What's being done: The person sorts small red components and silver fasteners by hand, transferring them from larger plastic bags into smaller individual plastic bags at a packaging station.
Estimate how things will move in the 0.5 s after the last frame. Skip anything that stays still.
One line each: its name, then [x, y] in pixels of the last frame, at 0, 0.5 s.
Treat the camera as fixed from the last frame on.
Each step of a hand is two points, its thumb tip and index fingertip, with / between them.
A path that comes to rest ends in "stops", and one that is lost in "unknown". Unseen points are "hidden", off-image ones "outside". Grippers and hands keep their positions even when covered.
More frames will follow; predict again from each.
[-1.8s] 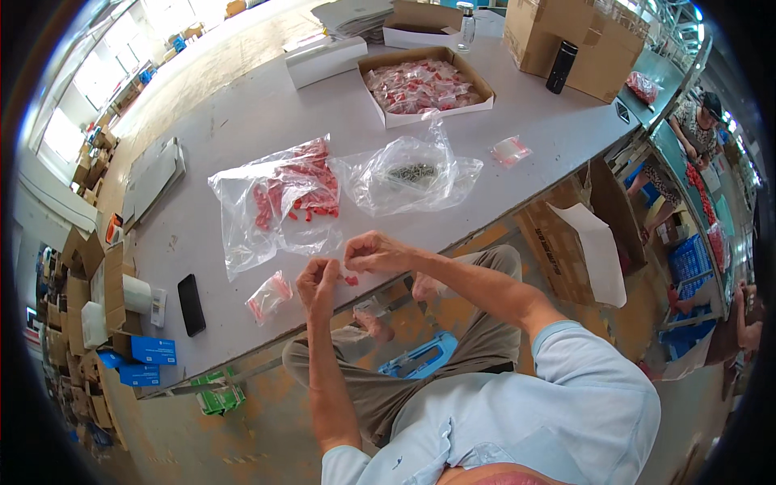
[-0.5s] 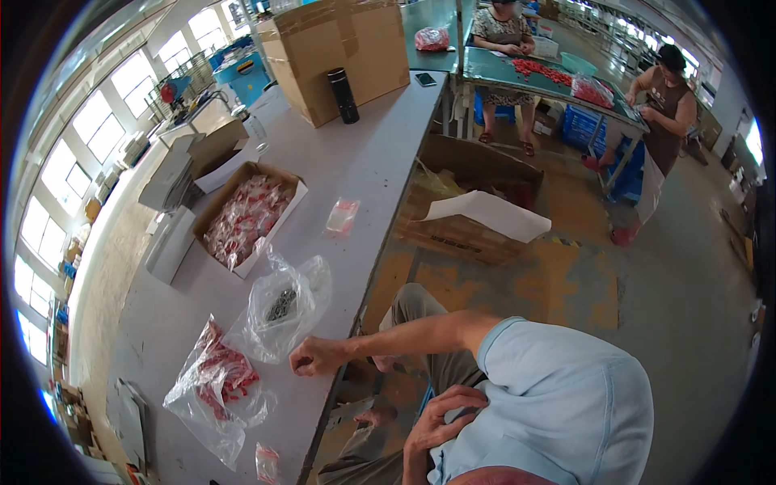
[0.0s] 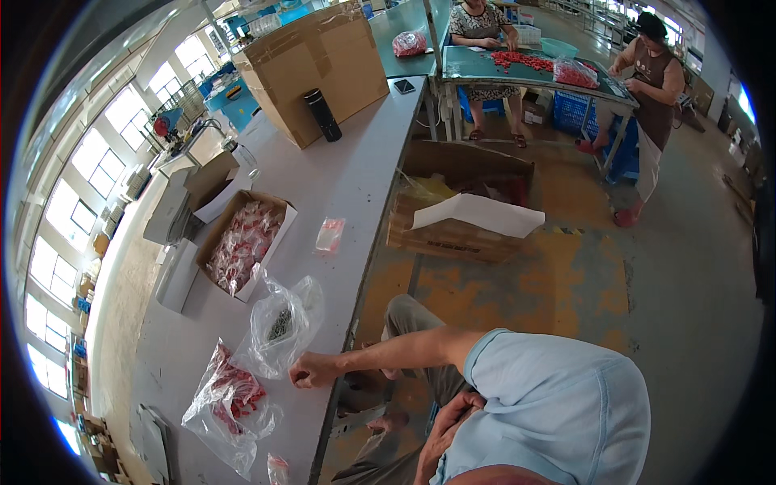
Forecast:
left hand: [471, 417]/[476, 413] [382, 456]/[375, 452]

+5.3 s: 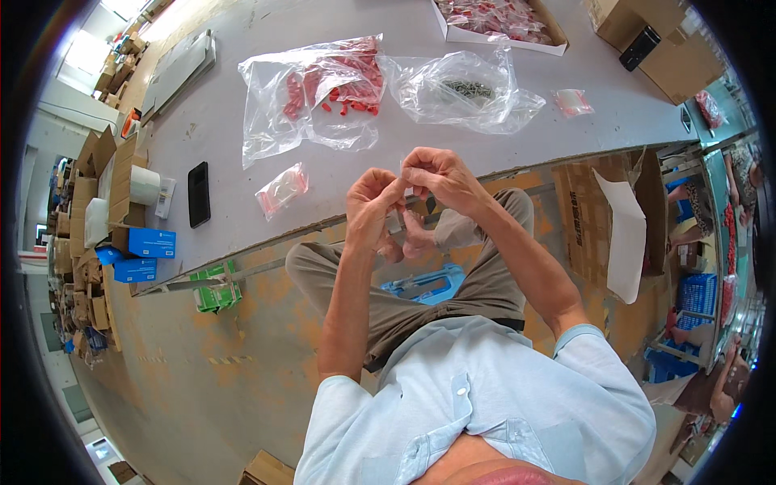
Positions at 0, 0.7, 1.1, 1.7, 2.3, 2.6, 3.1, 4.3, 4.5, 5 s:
small clear zip bag: [406, 186] [407, 188] [408, 184] [412, 187] [412, 190] [416, 189] [412, 183] [425, 173] [435, 155] [437, 150]
left hand: [400, 180]/[397, 183] [405, 183]/[405, 185] [402, 175]/[401, 182] [408, 180]/[405, 179] [407, 185]/[406, 189] [410, 182]/[407, 187] [398, 186]/[394, 184] [410, 180]/[412, 173] [420, 159]/[422, 154] [428, 155]/[428, 149]
right hand: [406, 171]/[404, 177] [411, 177]/[412, 183] [414, 175]/[416, 174] [417, 176]/[418, 175] [419, 188]/[421, 186] [423, 189]/[428, 186] [423, 188]/[427, 187] [464, 130]/[462, 131] [478, 82]/[473, 77] [468, 90]/[465, 85]

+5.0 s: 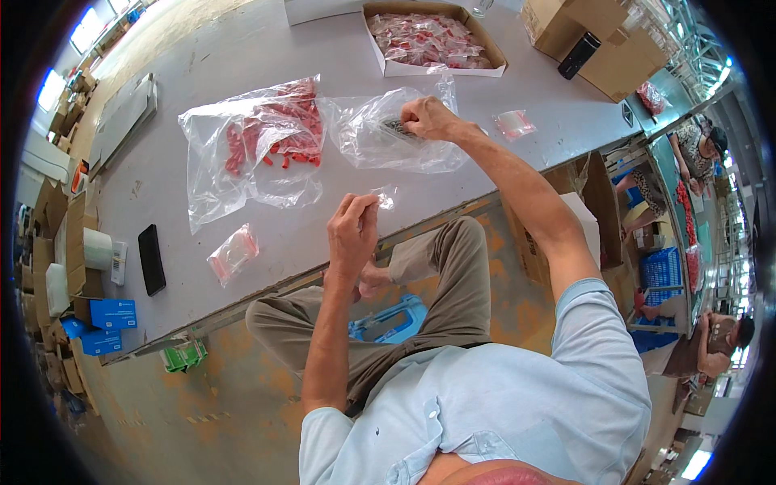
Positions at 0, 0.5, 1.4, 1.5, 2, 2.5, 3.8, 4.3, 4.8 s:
small clear zip bag: [383, 198] [383, 197] [380, 195] [375, 192] [372, 187] [378, 186] [387, 188] [345, 200] [324, 211]
small silver fasteners: hidden hidden [408, 120] [396, 127] [374, 176] [380, 180] hidden hidden hidden
left hand: [375, 203]/[374, 198] [374, 202]/[373, 197] [373, 201]/[372, 195] [368, 199]/[368, 194] [367, 193]/[367, 188] [374, 194]/[375, 190] [374, 191]/[375, 187] [336, 206]/[336, 201] [323, 212]/[322, 207]
right hand: [409, 127]/[406, 122] [409, 129]/[404, 125] [412, 119]/[408, 115] [403, 131]/[398, 126] [381, 176]/[378, 168] [388, 180]/[389, 174] [401, 160]/[396, 159] [358, 166]/[353, 166] [271, 156]/[271, 151]

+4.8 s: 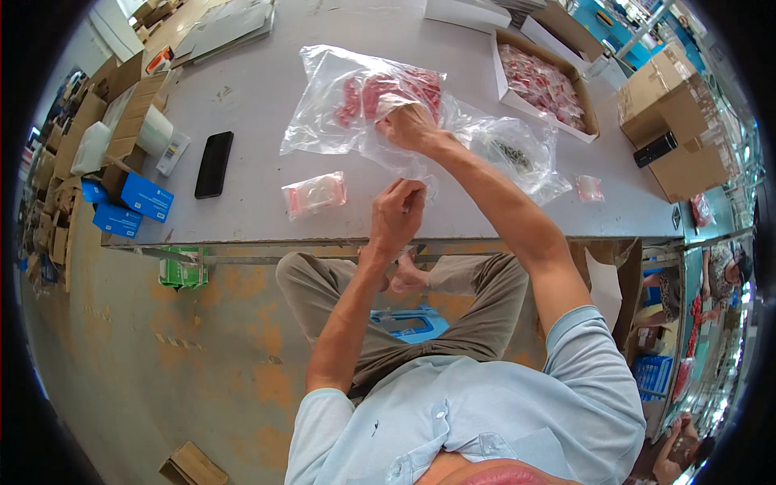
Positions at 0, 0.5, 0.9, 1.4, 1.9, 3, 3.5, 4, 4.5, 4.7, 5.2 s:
small red plastic component: hidden [423, 148] [437, 183] [435, 199] [434, 195] hidden hidden hidden hidden hidden hidden
small red plastic component: hidden hidden hidden [401, 133] [422, 142] hidden hidden hidden hidden hidden hidden
left hand: [425, 191]/[426, 187] [426, 191]/[428, 185] [430, 191]/[431, 185] [429, 194]/[431, 189] [426, 192]/[428, 188] [421, 187]/[422, 172] [428, 189]/[423, 171] [425, 187]/[425, 183] [425, 188]/[425, 185] [425, 189]/[424, 186] [418, 184]/[418, 185]
right hand: [390, 121]/[389, 117] [424, 147]/[422, 141] [442, 180]/[440, 175] [408, 140]/[412, 133] [423, 142]/[421, 143] [444, 183]/[442, 184] [439, 182]/[438, 182] [437, 181]/[437, 181] [434, 187]/[434, 185] stops

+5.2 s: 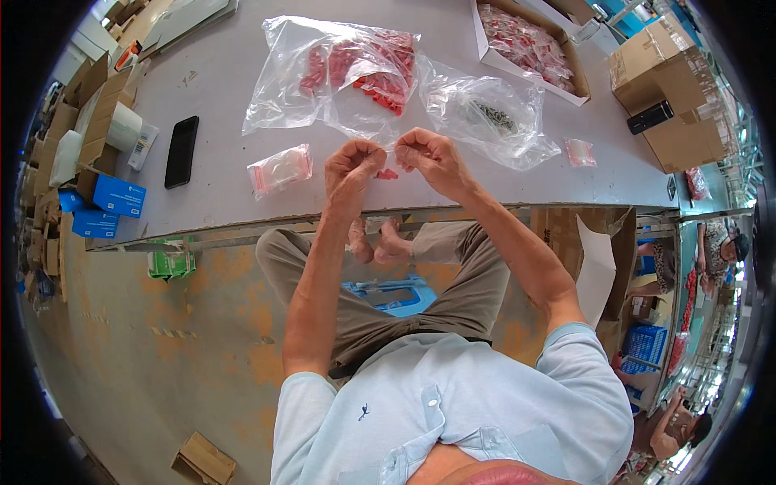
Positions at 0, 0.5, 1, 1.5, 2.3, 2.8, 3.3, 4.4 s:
small clear zip bag: [388, 165] [388, 162] [476, 96] hidden hidden hidden hidden hidden
pack of empty red-striped zip bags: [280, 170] [280, 170] [280, 170] [280, 170] [280, 170] [279, 161] [298, 163] [282, 159]
left hand: [381, 153]/[381, 154] [380, 153]/[381, 150] [381, 155]/[379, 152] [387, 154]/[386, 152] [290, 187]/[287, 182] [274, 165]/[276, 160] [290, 164]/[284, 154] [269, 161]/[270, 147]
right hand: [398, 151]/[396, 151] [401, 150]/[403, 150] [495, 96]/[488, 94] [452, 332]/[430, 323] [347, 196]/[332, 190] [299, 155]/[302, 152] [312, 149]/[316, 155] [322, 138]/[320, 135]

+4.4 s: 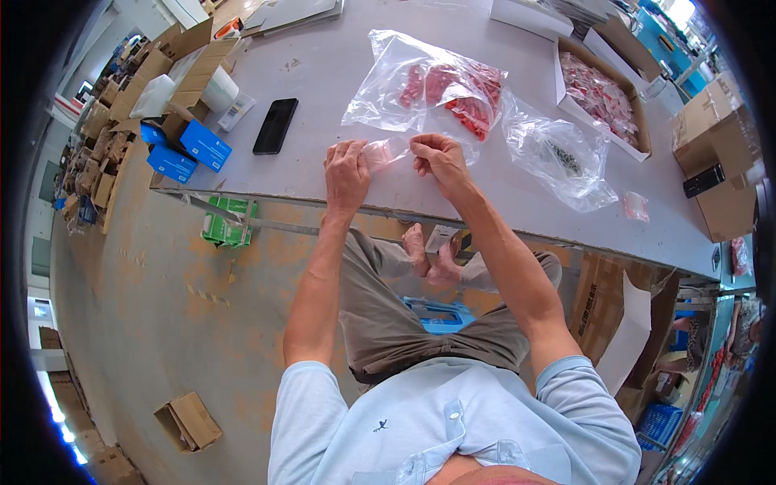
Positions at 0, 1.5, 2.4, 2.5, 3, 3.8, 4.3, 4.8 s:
small clear zip bag: [398, 150] [413, 158] [484, 200] [487, 204] [496, 194] [503, 209] stops
left hand: [360, 154]/[363, 142] [389, 174]/[388, 160] [467, 194]/[468, 193] [472, 200]/[472, 199] [491, 197]/[483, 199] [501, 202]/[497, 201] stops
right hand: [412, 145]/[410, 143] [427, 157]/[425, 153] [499, 198]/[493, 194] [503, 200]/[498, 195] [497, 199]/[500, 196] [514, 201]/[511, 198] [510, 198]/[503, 208] [513, 208]/[511, 206]

